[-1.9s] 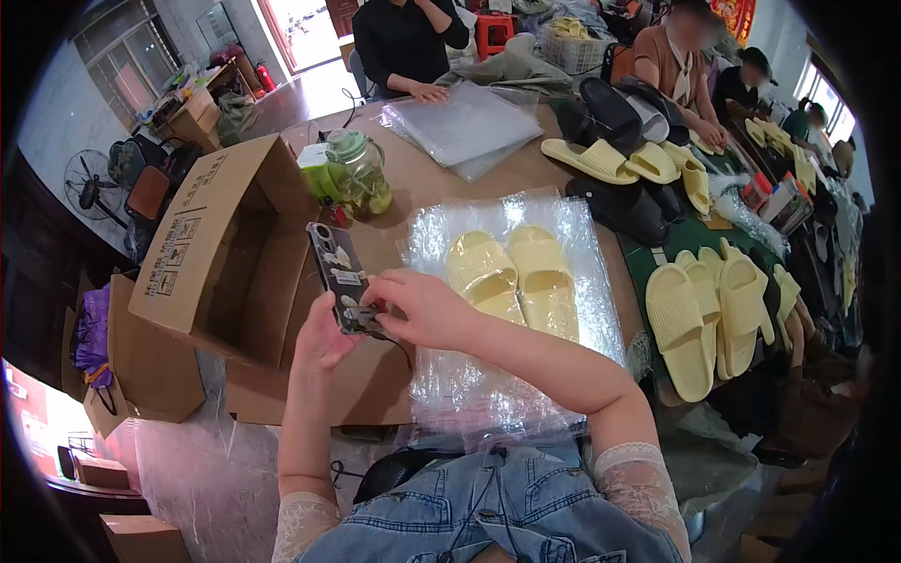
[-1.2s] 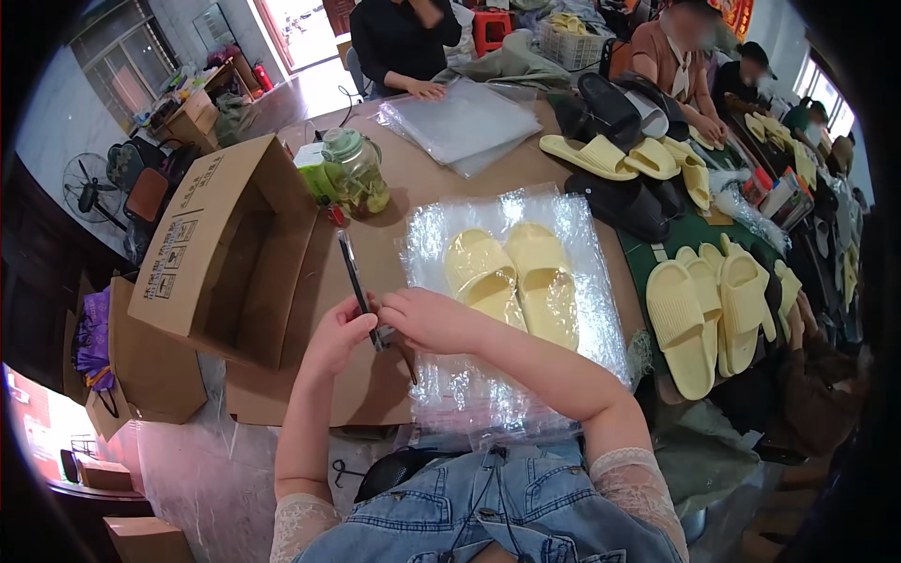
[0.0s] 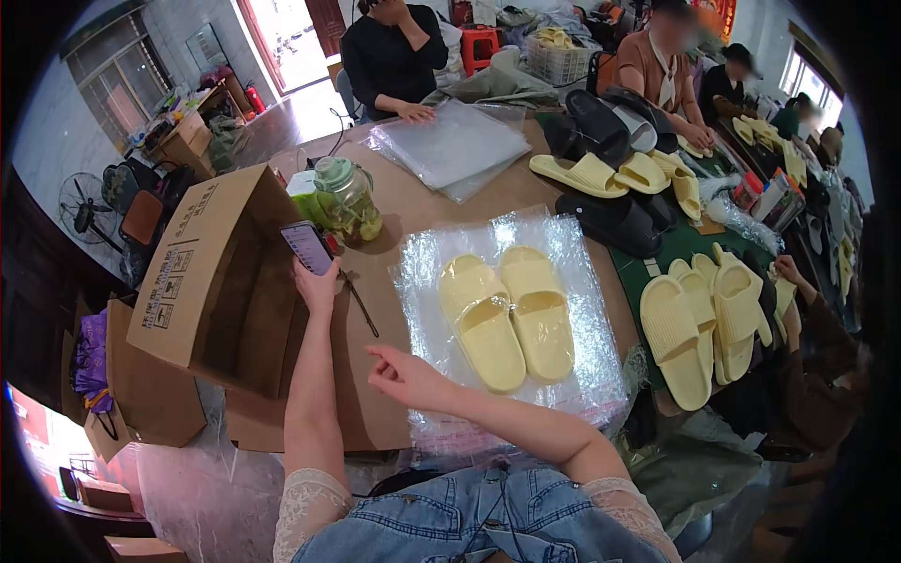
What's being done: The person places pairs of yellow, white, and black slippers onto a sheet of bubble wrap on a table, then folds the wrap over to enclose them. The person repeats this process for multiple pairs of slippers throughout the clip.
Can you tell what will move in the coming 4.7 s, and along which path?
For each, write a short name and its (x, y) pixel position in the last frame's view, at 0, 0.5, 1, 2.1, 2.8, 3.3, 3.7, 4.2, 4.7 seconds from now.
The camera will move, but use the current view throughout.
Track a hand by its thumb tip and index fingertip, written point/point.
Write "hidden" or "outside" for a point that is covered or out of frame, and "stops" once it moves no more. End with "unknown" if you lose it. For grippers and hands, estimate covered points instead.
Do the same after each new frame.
smartphone: (307, 249) (311, 242) (311, 238) (314, 244) (325, 236) stops
left hand: (338, 261)/(298, 250) (338, 257)/(297, 250) (338, 253)/(297, 251) (341, 260)/(302, 253) (353, 251)/(310, 243) (353, 250)/(307, 238) (387, 303)/(376, 281) (467, 369)/(460, 319) (339, 271)/(303, 254)
right hand: (372, 380)/(367, 349) (415, 408)/(404, 388) (434, 404)/(425, 391) (487, 382)/(481, 371) (489, 381)/(483, 372) (494, 381)/(491, 370) (525, 344)/(545, 332) (508, 324)/(537, 315) (499, 315)/(518, 311)

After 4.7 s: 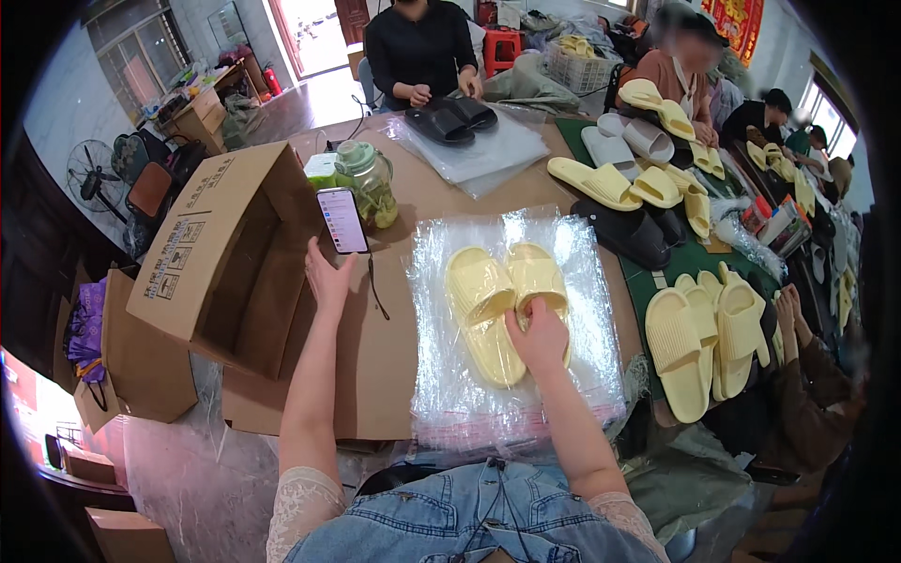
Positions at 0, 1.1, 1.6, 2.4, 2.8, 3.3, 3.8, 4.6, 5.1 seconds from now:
smartphone: (343, 221) (344, 221) (343, 221) (342, 221) (343, 221) (330, 229) (317, 232) (319, 221) (320, 215)
black charging cable: (374, 290) (374, 290) (374, 290) (374, 290) (374, 290) (375, 286) (369, 284) (365, 277) (365, 275)
left hand: (351, 256)/(316, 236) (344, 240)/(327, 236) (341, 218)/(321, 210) (356, 220)/(316, 212) (372, 242)/(323, 229) (354, 251)/(318, 243) (345, 249)/(305, 245) (348, 237)/(308, 236) (348, 236)/(309, 235)

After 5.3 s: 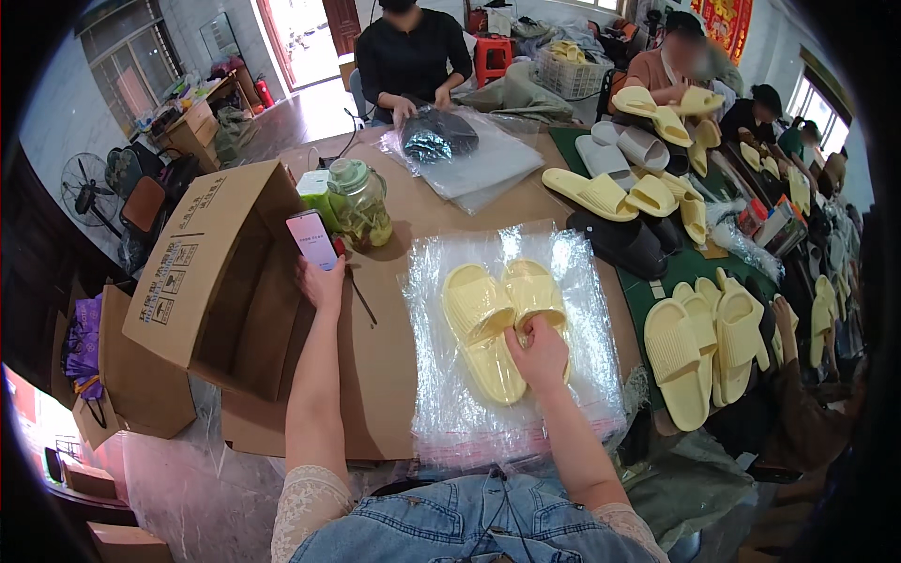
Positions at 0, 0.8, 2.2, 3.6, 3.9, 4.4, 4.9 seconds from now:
smartphone: (313, 242) (356, 299) (395, 317) (374, 304) (354, 285) (312, 263) (309, 258)
glass jar with green lid: (360, 204) (360, 204) (360, 204) (324, 222) (323, 213) stops
small red and black bottle: hidden (338, 243) (292, 307) (300, 310) stops
left hand: (344, 258)/(304, 256) (385, 326)/(345, 302) (311, 309)/(278, 289) (322, 197)/(295, 178) (306, 271)/(295, 260) (352, 364)/(346, 355) (357, 365)/(352, 355)
right hand: (509, 332)/(528, 331) (372, 283)/(376, 267) (410, 299)/(415, 297) (380, 278)/(388, 280) (355, 258)/(364, 262) (306, 236)/(312, 238) (304, 233)/(312, 233)

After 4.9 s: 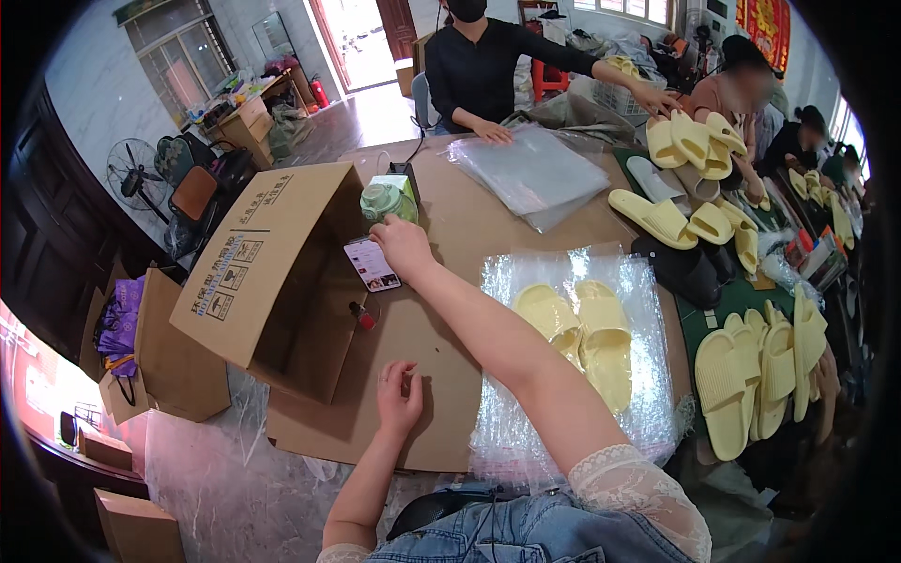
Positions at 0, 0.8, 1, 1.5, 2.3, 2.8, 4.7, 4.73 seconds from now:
left hand: (415, 375)/(412, 365) (417, 375)/(414, 363) (405, 371)/(402, 361) (351, 260)/(325, 241) (357, 244)/(342, 227) (354, 235)/(341, 225) (530, 408)/(533, 362) (530, 408)/(533, 361)
right hand: (370, 239)/(378, 239) (384, 242)/(391, 234) (409, 280)/(412, 271) (566, 381)/(567, 377) (581, 389)/(583, 386) (581, 389)/(583, 386) (551, 503)/(549, 494) (548, 506)/(546, 496)

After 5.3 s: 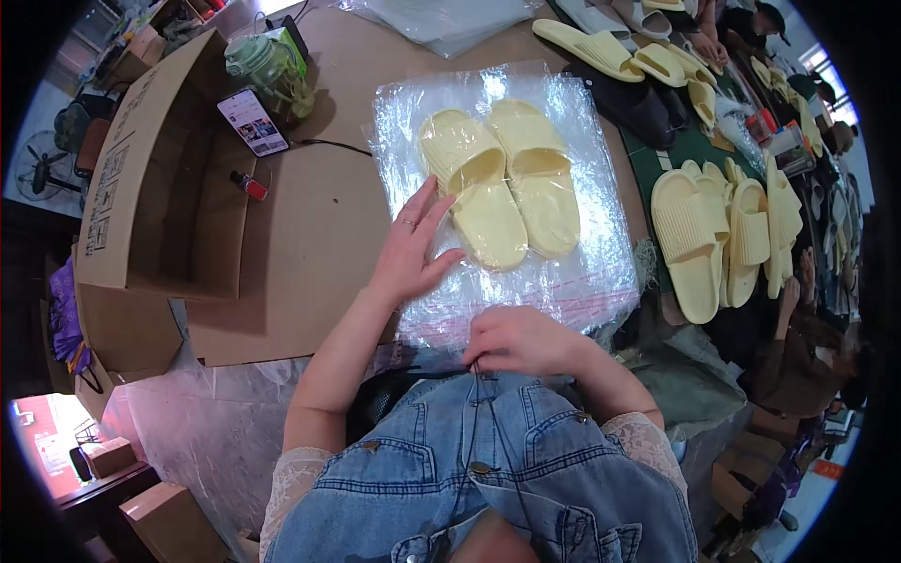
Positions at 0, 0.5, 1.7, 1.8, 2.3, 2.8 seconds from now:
left hand: (458, 254)/(450, 197) (460, 255)/(452, 198) (460, 253)/(451, 196) (460, 253)/(451, 197) (485, 311)/(486, 263) (478, 310)/(482, 285)
right hand: (480, 373)/(474, 363) (513, 339)/(512, 329) (491, 326)/(478, 311) (495, 326)/(476, 316) (506, 309)/(493, 283) (516, 301)/(513, 275)

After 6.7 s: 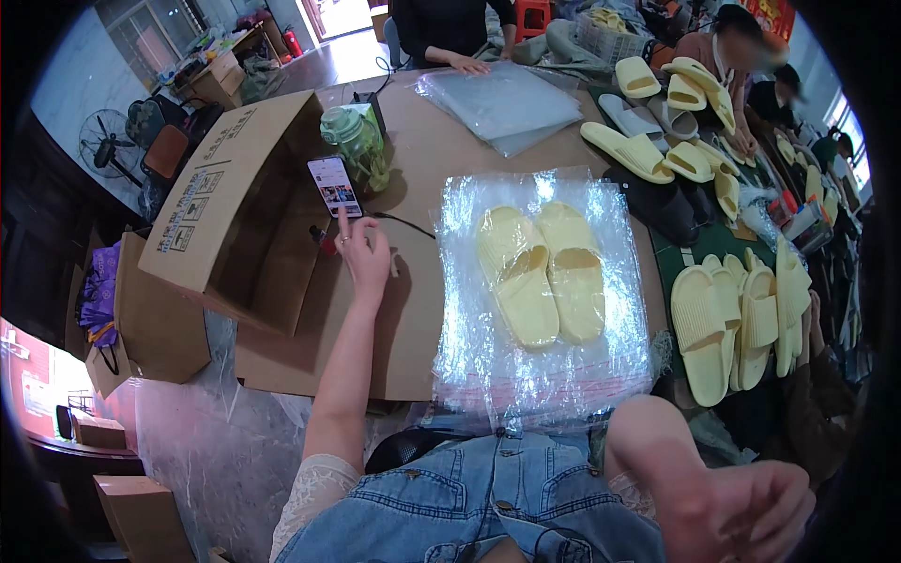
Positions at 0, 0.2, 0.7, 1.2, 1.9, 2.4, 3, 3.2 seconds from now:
pair of yellow slippers in clear bag: (543, 272) (543, 272) (543, 272) (543, 272) (540, 267) (533, 267) (559, 281) (560, 279)
left hand: (377, 235)/(375, 227) (369, 227)/(368, 220) (372, 223)/(371, 217) (443, 259)/(441, 246) unknown

